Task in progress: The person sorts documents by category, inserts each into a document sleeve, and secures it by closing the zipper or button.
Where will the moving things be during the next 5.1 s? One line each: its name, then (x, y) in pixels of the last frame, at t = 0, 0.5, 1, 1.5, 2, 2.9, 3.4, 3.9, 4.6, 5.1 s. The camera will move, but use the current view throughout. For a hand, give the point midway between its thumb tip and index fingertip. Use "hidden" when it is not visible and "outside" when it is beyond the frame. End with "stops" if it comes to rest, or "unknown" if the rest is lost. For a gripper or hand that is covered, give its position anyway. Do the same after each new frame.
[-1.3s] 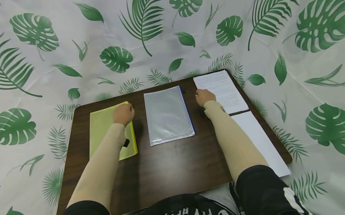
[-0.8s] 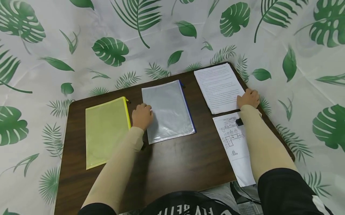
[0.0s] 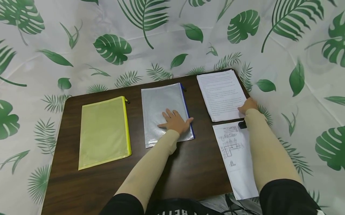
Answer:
stack of printed text pages: (222, 95) (222, 95) (220, 92) (213, 92) (208, 100) (204, 102) (203, 101) (202, 101) (201, 103) (200, 105)
right hand: (246, 105) (243, 105) (241, 101) (233, 103) (228, 111) (224, 112) (223, 114) (222, 113) (220, 111) (218, 111)

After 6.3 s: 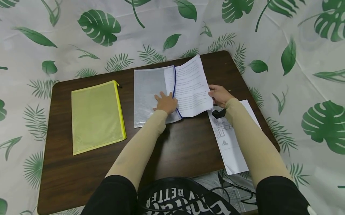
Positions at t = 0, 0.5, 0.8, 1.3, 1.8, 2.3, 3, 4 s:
stack of printed text pages: (189, 88) (187, 90) (187, 89) (185, 88) (181, 89) (178, 89) (177, 90) (171, 91)
right hand: (208, 89) (207, 92) (206, 90) (204, 90) (200, 91) (197, 92) (195, 95) (189, 96)

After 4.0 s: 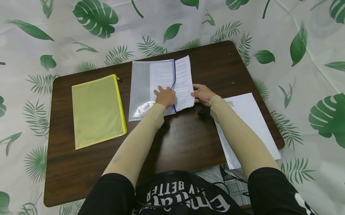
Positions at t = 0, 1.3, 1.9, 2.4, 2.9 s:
stack of printed text pages: (171, 85) (162, 85) (162, 85) (158, 86) (154, 87)
right hand: (191, 90) (183, 90) (185, 88) (181, 89) (176, 90)

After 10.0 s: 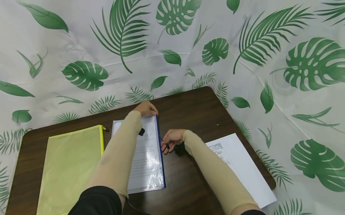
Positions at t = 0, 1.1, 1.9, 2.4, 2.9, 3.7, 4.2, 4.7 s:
right hand: (164, 145) (166, 154) (168, 161) (171, 167) (174, 171) (177, 178) (179, 184) (181, 189)

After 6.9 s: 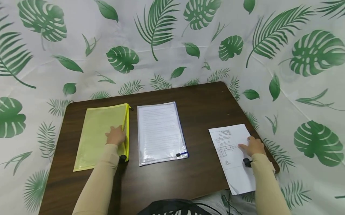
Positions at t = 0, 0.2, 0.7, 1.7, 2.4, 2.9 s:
white paper with diagram: (239, 157) (238, 157) (237, 153) (224, 123) (196, 119) (181, 120)
right hand: (249, 143) (252, 144) (257, 149) (239, 128) (212, 121) (198, 119)

